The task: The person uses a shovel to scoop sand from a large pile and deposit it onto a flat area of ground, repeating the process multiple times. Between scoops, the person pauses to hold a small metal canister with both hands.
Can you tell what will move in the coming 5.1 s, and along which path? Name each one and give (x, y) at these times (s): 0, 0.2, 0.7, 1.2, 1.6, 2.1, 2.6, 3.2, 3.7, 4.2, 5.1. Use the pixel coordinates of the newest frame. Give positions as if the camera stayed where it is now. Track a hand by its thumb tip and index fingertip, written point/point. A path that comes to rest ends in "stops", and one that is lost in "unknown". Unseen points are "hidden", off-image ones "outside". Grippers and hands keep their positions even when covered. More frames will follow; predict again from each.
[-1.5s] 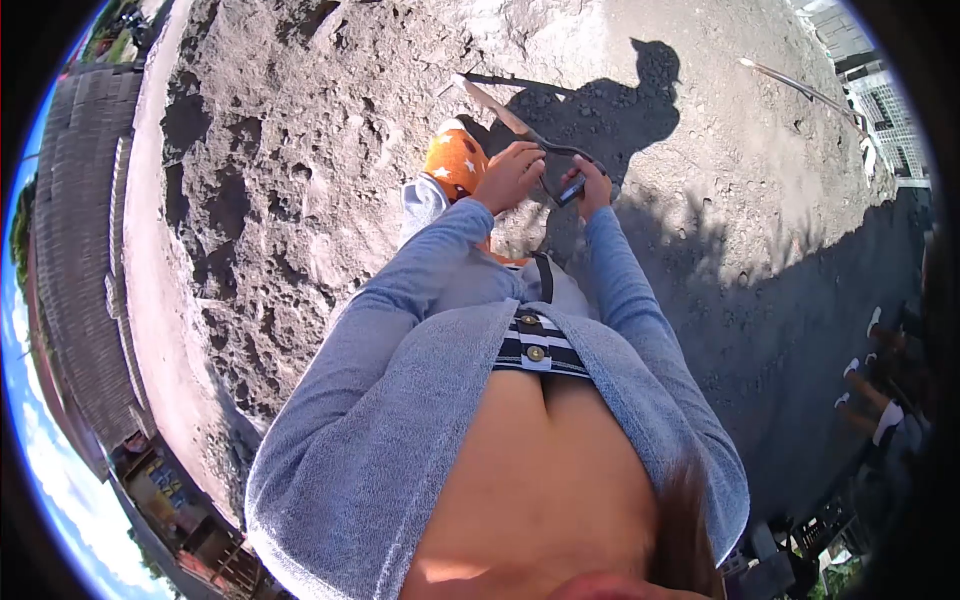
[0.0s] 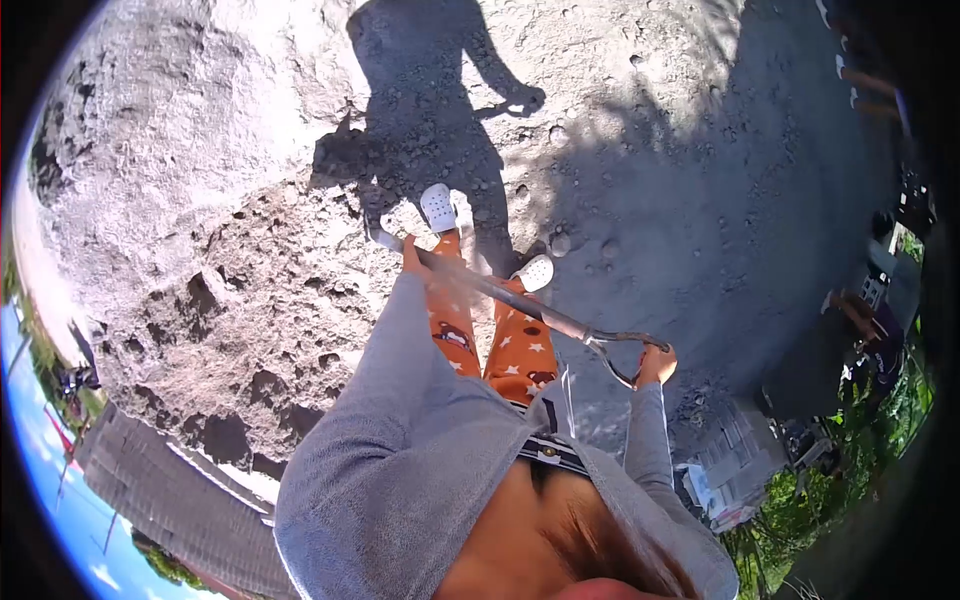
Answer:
square-blade shovel with D-handle: (483, 286) (563, 323) (742, 374) (814, 355) (837, 320) (839, 315) (814, 328) (735, 392) (672, 342) (543, 367) (235, 360)
left hand: (411, 234)/(426, 244) (464, 245)/(477, 261) (696, 336)/(706, 286) (818, 320)/(812, 304) (870, 310)/(862, 308) (851, 304)/(844, 316) (791, 297)/(799, 295) (666, 392)/(670, 380) (583, 342)/(590, 312) (503, 365)/(519, 353) (223, 333)/(225, 322)
right hand: (650, 343)/(650, 346) (694, 377)/(695, 377) (782, 412)/(778, 411) (799, 416)/(795, 418) (758, 386)/(756, 391) (782, 391)/(778, 391) (828, 360)/(826, 356) (826, 364)/(824, 357) (821, 302)/(820, 294) (762, 234)/(761, 233) (415, 409)/(423, 417)

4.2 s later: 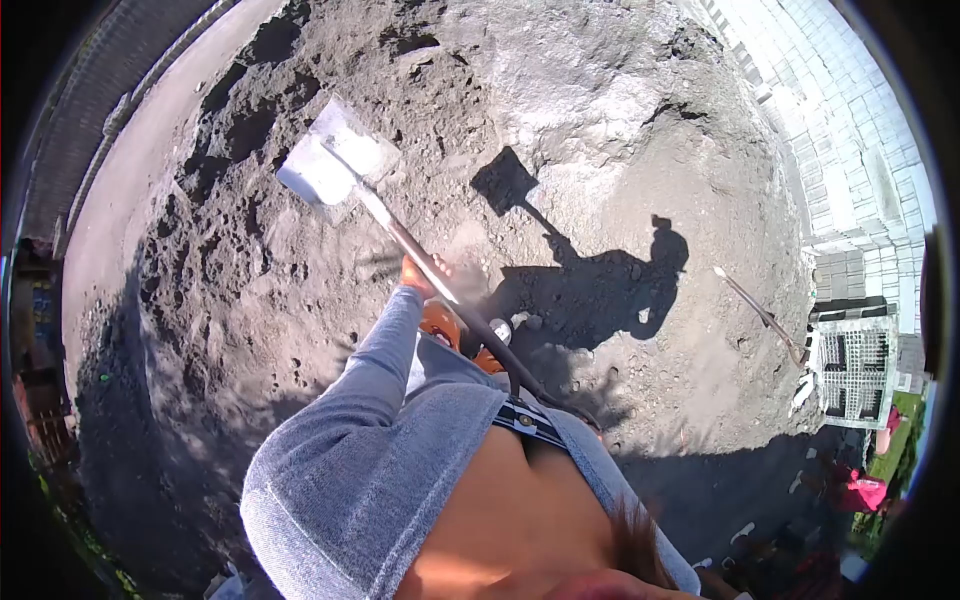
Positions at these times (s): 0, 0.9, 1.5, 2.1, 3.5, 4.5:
square-blade shovel with D-handle: (429, 270) (413, 58) (399, 93) (405, 363) (398, 245) (445, 88)
left hand: (414, 247)/(433, 254) (412, 55)/(424, 58) (397, 72)/(407, 77) (439, 300)/(434, 315) (410, 245)/(408, 250) (458, 56)/(469, 61)
right hand: (584, 423)/(584, 422) (451, 150)/(443, 155) (428, 219)/(419, 224) (360, 493)/(355, 489) (381, 428)/(378, 427) (426, 208)/(416, 210)

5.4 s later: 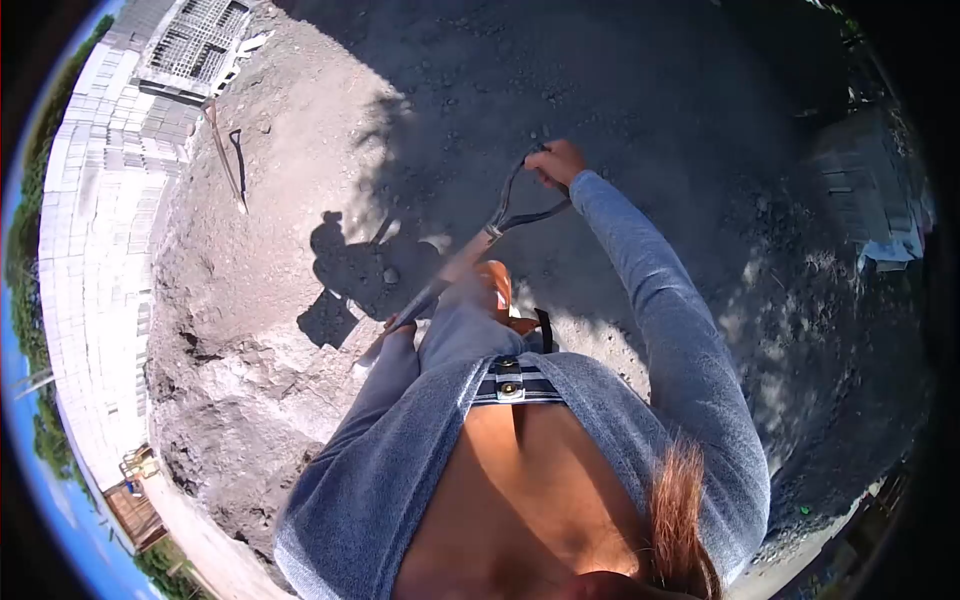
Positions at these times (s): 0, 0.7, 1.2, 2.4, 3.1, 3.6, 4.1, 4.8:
square-blade shovel with D-handle: (442, 280) (597, 100) (659, 37) (508, 373) (333, 403) (284, 460) (290, 477) (394, 353)
left hand: (391, 321)/(394, 315) (542, 88)/(546, 86) (617, 12)/(633, 20) (494, 403)/(492, 390) (340, 397)/(331, 391) (294, 460)/(287, 452) (289, 486)/(283, 478) (350, 375)/(351, 373)
right hand: (530, 162)/(539, 169) (727, 158)/(726, 164) (763, 137)/(762, 141) (533, 99)/(542, 127) (315, 274)/(326, 286) (278, 403)/(285, 412) (301, 423)/(305, 431) (457, 237)/(462, 245)

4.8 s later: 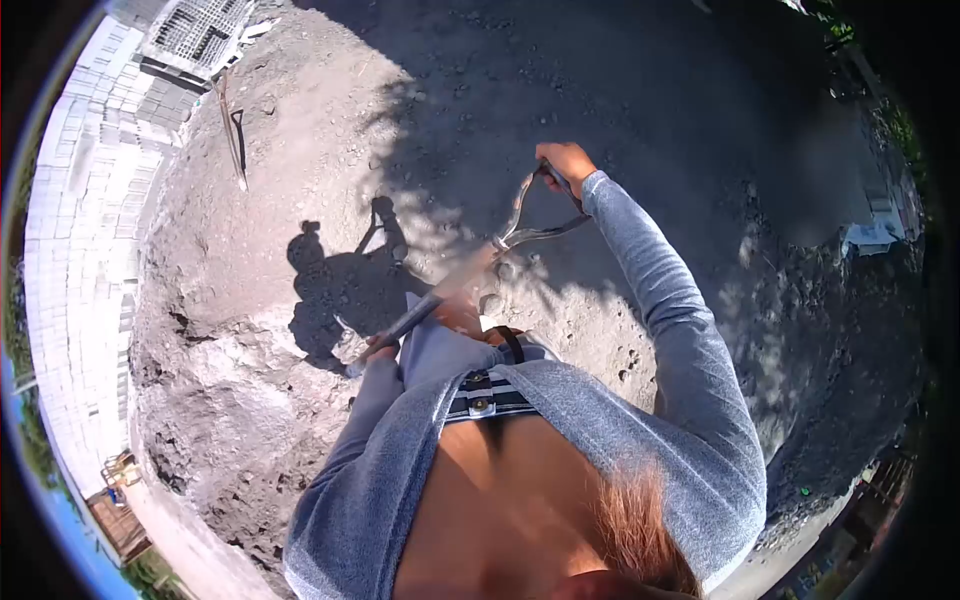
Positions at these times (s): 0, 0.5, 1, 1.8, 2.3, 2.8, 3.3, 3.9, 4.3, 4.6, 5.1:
square-blade shovel with D-handle: (442, 292) (574, 153) (650, 68) (689, 119) (615, 180) (439, 213) (328, 287) (226, 390) (228, 384) (288, 336) (409, 173)
left hand: (373, 338)/(376, 334) (485, 184)/(488, 178) (611, 28)/(613, 35) (635, 170)/(633, 160) (589, 258)/(580, 235) (431, 257)/(425, 239) (326, 313)/(319, 294) (236, 423)/(228, 403) (236, 416)/(228, 401) (282, 379)/(275, 364) (352, 226)/(354, 221)
right hand: (539, 151)/(541, 161) (673, 64)/(672, 70) (738, 166)/(735, 167) (730, 52)/(732, 60) (630, 31)/(635, 35) (486, 30)/(495, 37) (391, 95)/(398, 96) (238, 274)/(241, 280) (246, 266)/(254, 272) (344, 198)/(349, 208) (536, 59)/(539, 70)

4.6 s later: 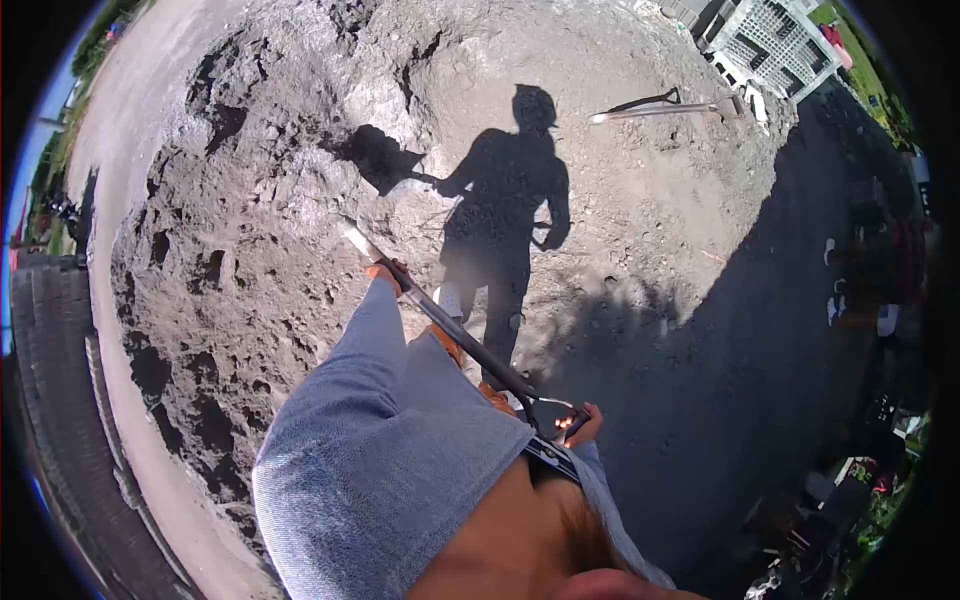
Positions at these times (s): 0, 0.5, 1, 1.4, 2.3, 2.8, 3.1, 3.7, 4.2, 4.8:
square-blade shovel with D-handle: (432, 310) (600, 454) (667, 489) (707, 504) (661, 559) (576, 548) (534, 546) (464, 420) (438, 331) (326, 244)
left hand: (371, 267)/(389, 261) (556, 364)/(561, 373) (669, 411)/(672, 418) (736, 452)/(729, 454) (654, 516)/(660, 517) (526, 528)/(534, 530) (485, 525)/(494, 526) (424, 412)/(443, 415) (441, 331)/(450, 333) (306, 219)/(312, 215)
right hand: (588, 404)/(577, 413) (669, 532)/(661, 534) (665, 571)/(661, 570) (642, 579)/(641, 580) (687, 585)/(678, 587) (695, 539)/(681, 547) (678, 535)/(665, 544) (660, 442)/(647, 451) (570, 373)/(555, 384) (477, 349)/(454, 356)

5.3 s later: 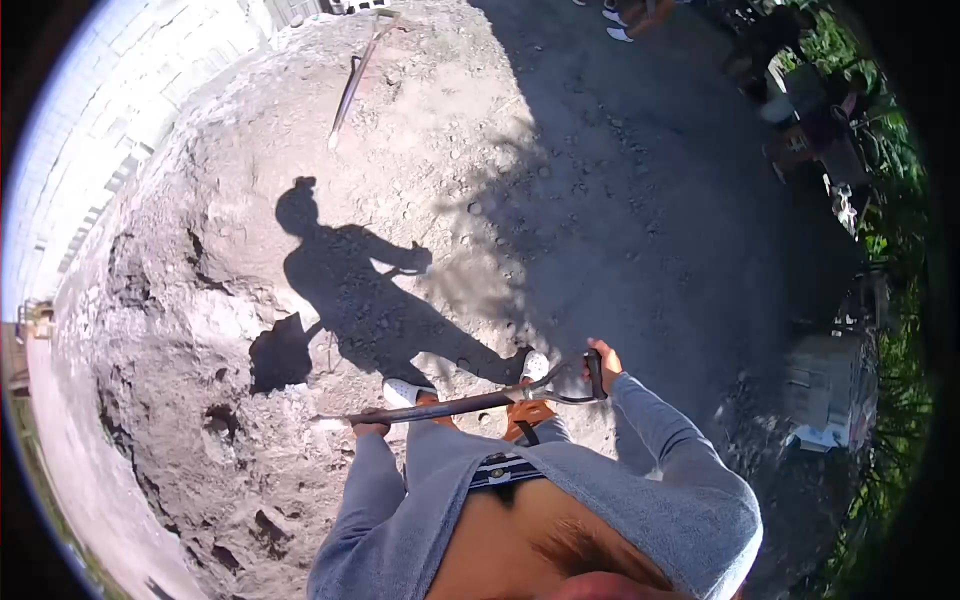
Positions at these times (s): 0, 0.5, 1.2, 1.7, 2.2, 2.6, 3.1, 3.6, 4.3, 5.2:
square-blade shovel with D-handle: (420, 412) (628, 311) (752, 237) (791, 256) (818, 264) (788, 240) (786, 300) (778, 308) (805, 271) (835, 222)
left hand: (358, 414)/(361, 413) (538, 292)/(551, 294) (725, 190)/(728, 201) (770, 209)/(768, 214) (758, 237)/(758, 247) (702, 315)/(698, 313) (796, 302)/(789, 299) (796, 318)/(790, 315) (802, 256)/(801, 266) (829, 205)/(828, 217)
right hand: (591, 338)/(586, 357) (726, 265)/(718, 274) (783, 325)/(779, 326) (812, 336)/(807, 337) (821, 271)/(820, 268) (790, 245)/(788, 240) (760, 335)/(755, 323) (766, 341)/(761, 330) (813, 282)/(807, 270) (843, 220)/(837, 221)

